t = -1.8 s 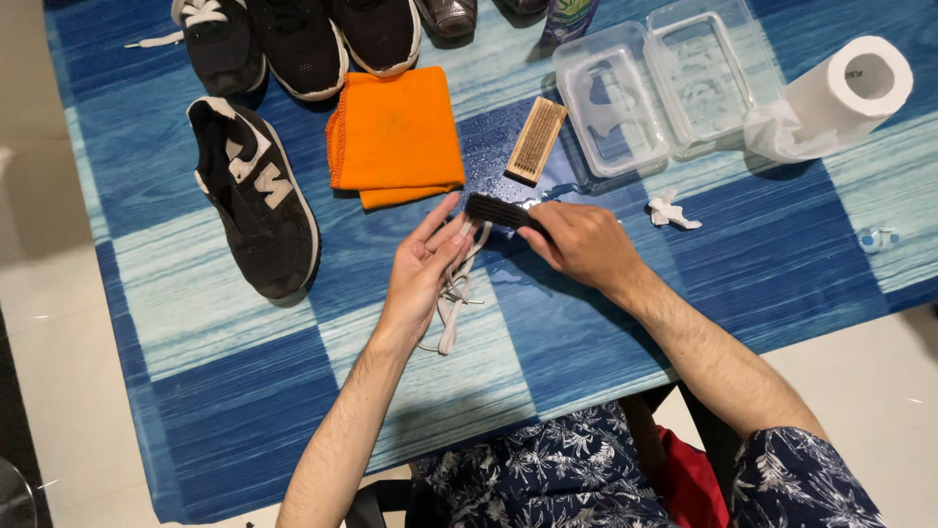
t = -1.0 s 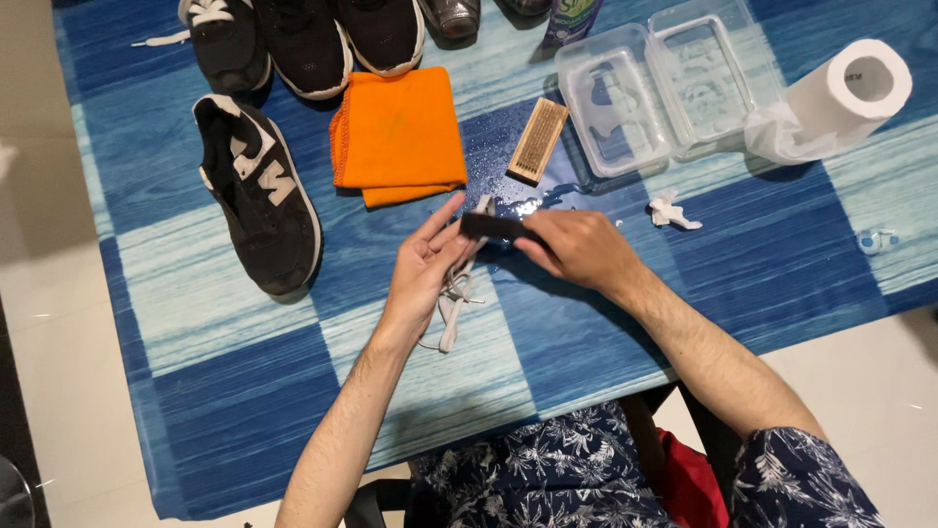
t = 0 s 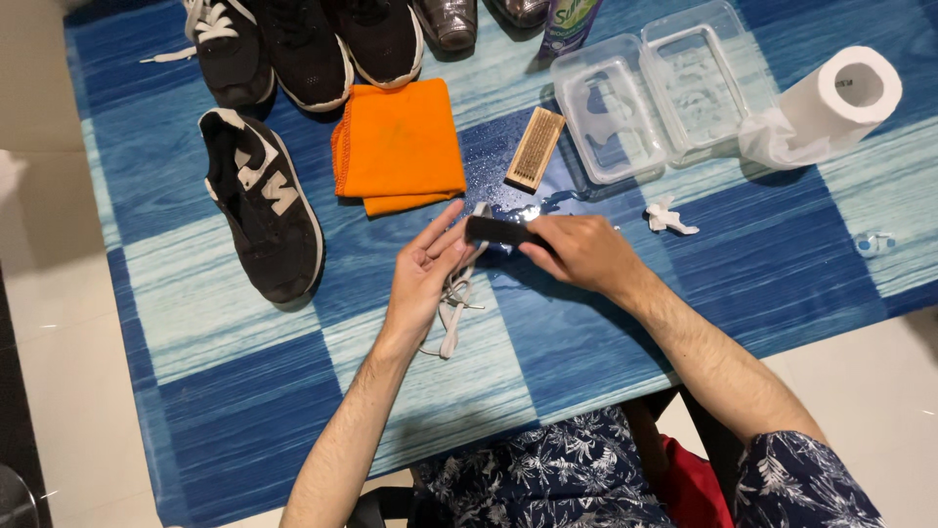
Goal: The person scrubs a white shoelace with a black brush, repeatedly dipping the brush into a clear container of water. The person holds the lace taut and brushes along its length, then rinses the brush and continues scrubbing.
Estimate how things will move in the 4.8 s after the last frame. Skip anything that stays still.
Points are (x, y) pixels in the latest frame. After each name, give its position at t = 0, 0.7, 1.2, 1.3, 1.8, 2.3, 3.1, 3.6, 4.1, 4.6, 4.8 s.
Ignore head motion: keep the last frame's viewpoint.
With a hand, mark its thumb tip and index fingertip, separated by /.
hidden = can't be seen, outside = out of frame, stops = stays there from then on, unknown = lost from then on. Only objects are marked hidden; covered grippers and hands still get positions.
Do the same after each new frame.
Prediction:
black brush: (514, 235) (512, 238) (518, 230) (511, 238) (524, 225) (523, 214) (528, 225) (530, 219) (520, 237) (530, 220) (524, 235)
left hand: (467, 243)/(459, 201) (472, 246)/(464, 203) (469, 243)/(459, 200) (470, 244)/(460, 203) (469, 241)/(460, 199) (470, 245)/(462, 203) (465, 246)/(476, 242) (469, 244)/(473, 215) (472, 248)/(471, 216) (479, 253)/(479, 218) (478, 256)/(479, 219)

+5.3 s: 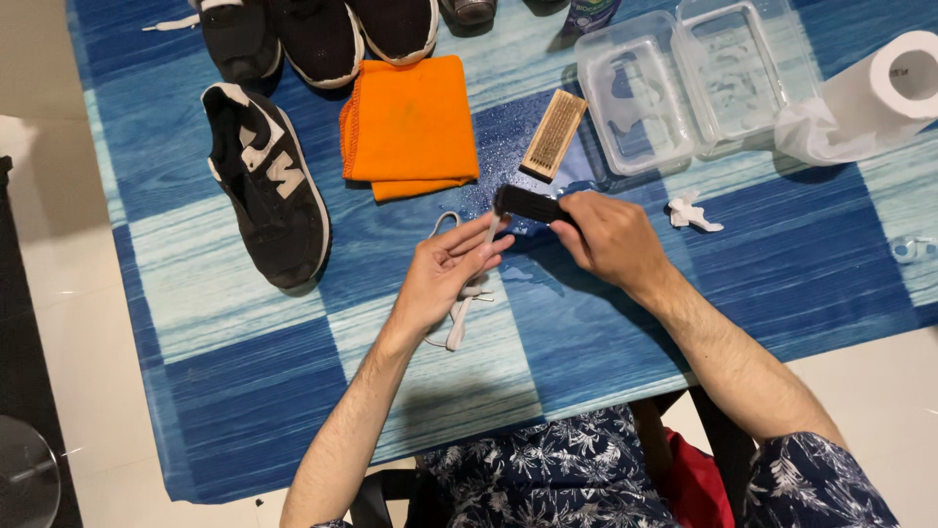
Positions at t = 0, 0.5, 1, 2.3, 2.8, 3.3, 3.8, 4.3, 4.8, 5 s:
black brush: (550, 211) (547, 220) (549, 209) (548, 222) (546, 224) (533, 235) (542, 226) (530, 235) (546, 221) (541, 220)
right hand: (554, 222)/(560, 203) (555, 230)/(559, 210) (556, 222)/(561, 205) (554, 231)/(559, 216) (554, 235)/(562, 217) (543, 244)/(548, 229) (550, 238)/(557, 220) (542, 245)/(548, 231) (553, 234)/(561, 216) (545, 232)/(555, 217)

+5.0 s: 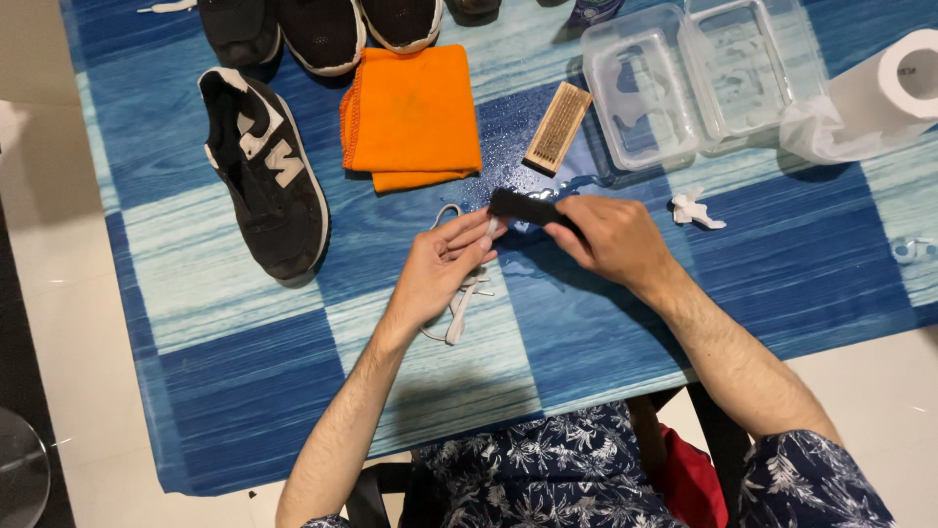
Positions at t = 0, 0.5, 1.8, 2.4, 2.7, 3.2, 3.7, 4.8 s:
black brush: (544, 213) (553, 209) (543, 212) (535, 221) (529, 234) (543, 215) (533, 227) (540, 213)
right hand: (548, 225)/(558, 210) (561, 222)/(568, 209) (549, 227)/(560, 218) (542, 233)/(553, 222) (540, 247)/(547, 235) (547, 228)/(556, 215) (542, 238)/(551, 227) (544, 229)/(554, 216)

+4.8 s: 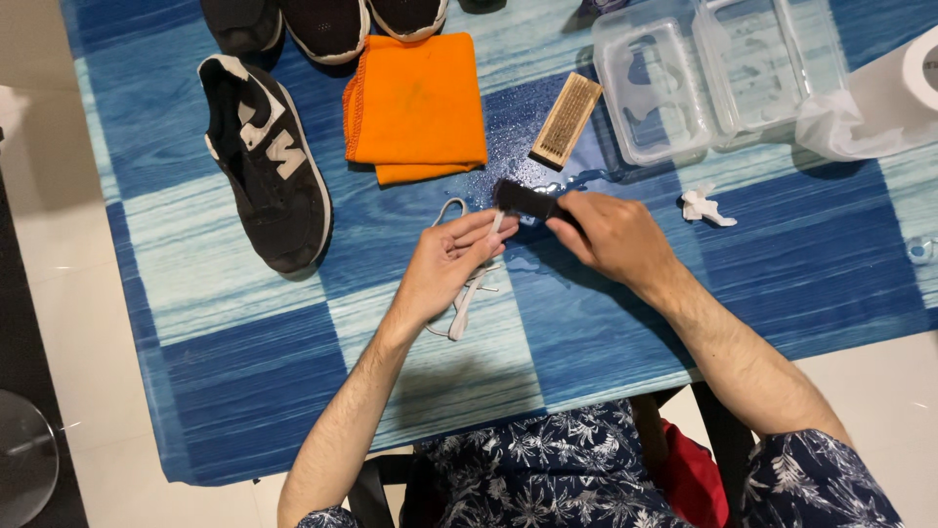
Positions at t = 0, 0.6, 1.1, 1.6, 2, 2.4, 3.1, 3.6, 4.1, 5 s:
right hand: (551, 223)/(561, 210) (552, 231)/(561, 220) (559, 215)/(569, 205) (566, 211)/(577, 202) (566, 213)/(579, 205) (552, 224)/(564, 214) stops

